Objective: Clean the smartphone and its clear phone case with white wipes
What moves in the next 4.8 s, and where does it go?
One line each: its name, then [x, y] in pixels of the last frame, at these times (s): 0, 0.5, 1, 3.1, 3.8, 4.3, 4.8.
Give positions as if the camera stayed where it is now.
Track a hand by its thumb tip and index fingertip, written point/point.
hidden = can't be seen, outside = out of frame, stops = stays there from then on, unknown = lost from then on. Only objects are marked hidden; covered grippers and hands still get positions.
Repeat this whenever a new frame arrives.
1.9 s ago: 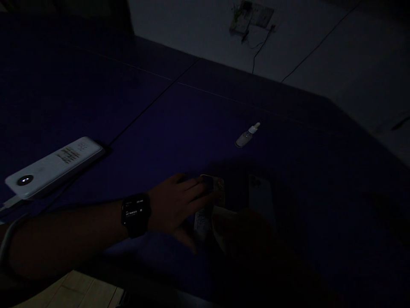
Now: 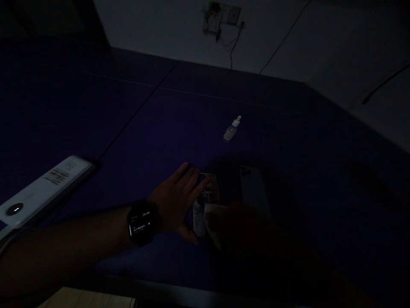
white wipe: [214, 222] [214, 214] hidden hidden [209, 224] [211, 199] [207, 209]
left hand: [202, 240]/[208, 179] [204, 243]/[205, 175] [204, 244]/[205, 175] [202, 241]/[199, 174] [200, 240]/[209, 171] stops

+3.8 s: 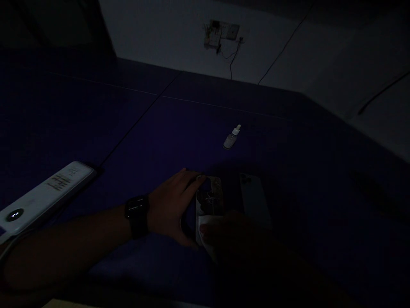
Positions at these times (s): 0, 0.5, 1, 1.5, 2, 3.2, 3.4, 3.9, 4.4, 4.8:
white wipe: [208, 233] [211, 207] [206, 217] [204, 206] [214, 206] [208, 235] [212, 221] [228, 230] [212, 237] [202, 225]
left hand: [199, 250]/[209, 178] [197, 253]/[206, 179] [198, 257]/[206, 179] stops
right hand: [219, 250]/[202, 246] [218, 227]/[202, 218] [218, 224]/[201, 212] [213, 220]/[197, 204] [217, 227]/[203, 212] [218, 245]/[208, 232] [220, 236]/[206, 231] [228, 233]/[216, 228] [216, 240]/[209, 234] [204, 222]/[203, 219]

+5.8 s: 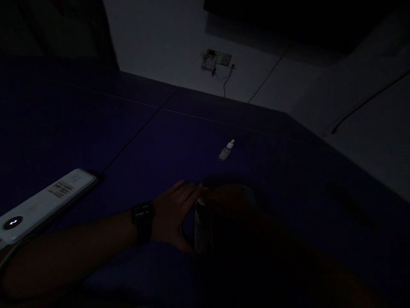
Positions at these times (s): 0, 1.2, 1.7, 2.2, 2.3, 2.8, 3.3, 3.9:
clear phone case: [205, 222] [225, 225] [224, 231] [219, 236] [221, 235] [223, 237] [221, 234] [216, 236]
white wipe: [201, 201] [261, 208] [238, 200] [228, 220] [228, 198] [228, 199] [233, 197] [225, 215]
left hand: [197, 263]/[205, 188] [219, 274]/[224, 189] [222, 288]/[220, 195] [221, 283]/[222, 197] [223, 285]/[225, 201] [222, 285]/[226, 214] [212, 282]/[222, 214] [209, 280]/[221, 215]
right hand: [204, 205]/[201, 201] [261, 208]/[250, 202] [243, 206]/[232, 201] [231, 231]/[218, 222] [232, 213]/[219, 206] [230, 207]/[220, 202] [237, 204]/[225, 197] [229, 221]/[217, 214]

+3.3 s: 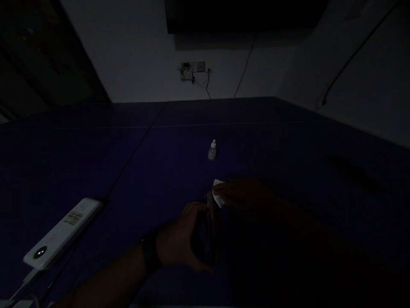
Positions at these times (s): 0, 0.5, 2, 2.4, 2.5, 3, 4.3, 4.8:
white wipe: [218, 192] [214, 210] [211, 210] [209, 195] [210, 196] [209, 201] [210, 192] [213, 208]
right hand: [222, 198]/[212, 194] [218, 215]/[207, 211] [214, 216]/[201, 211] [212, 197]/[202, 194] [213, 201]/[206, 200] [206, 194]/[208, 193] [203, 185]/[211, 194] [203, 202]/[212, 207]

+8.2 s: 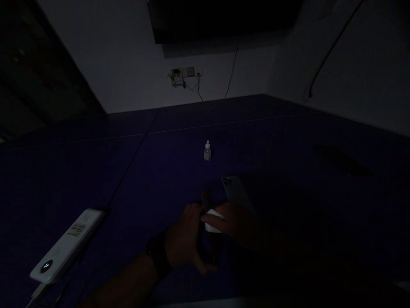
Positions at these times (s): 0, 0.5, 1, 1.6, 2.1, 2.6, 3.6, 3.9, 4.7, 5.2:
white wipe: [214, 221] [214, 220] [218, 255] [220, 254] [207, 195] [212, 215] [212, 214] [207, 196] [213, 217] [211, 213]
right hand: [201, 217]/[213, 230] [204, 217]/[213, 230] [210, 258]/[207, 256] [208, 251]/[215, 260] [199, 190]/[210, 201] [201, 210]/[211, 223] [201, 210]/[215, 225] [198, 193]/[209, 206] [201, 213]/[218, 230] [201, 208]/[215, 225]

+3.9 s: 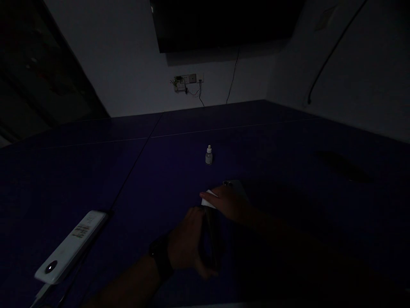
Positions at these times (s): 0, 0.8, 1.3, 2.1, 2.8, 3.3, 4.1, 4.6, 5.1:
white wipe: [209, 199] [215, 220] [213, 216] [218, 252] [220, 275] [224, 245] [232, 228] [218, 220] [215, 208]
left hand: [216, 277]/[215, 218] [216, 278]/[215, 216] [216, 280]/[214, 216] [215, 279]/[213, 219] [218, 286]/[214, 217] [216, 277]/[212, 215] [224, 272]/[219, 226] [221, 270]/[219, 235] [221, 269]/[219, 241]
right hand: [200, 197]/[211, 210] [204, 217]/[220, 234] [203, 211]/[217, 228] [209, 249]/[216, 254] [221, 264]/[228, 273] [215, 248]/[229, 255] [220, 229]/[223, 240] [204, 222]/[218, 235] [203, 209]/[219, 225]

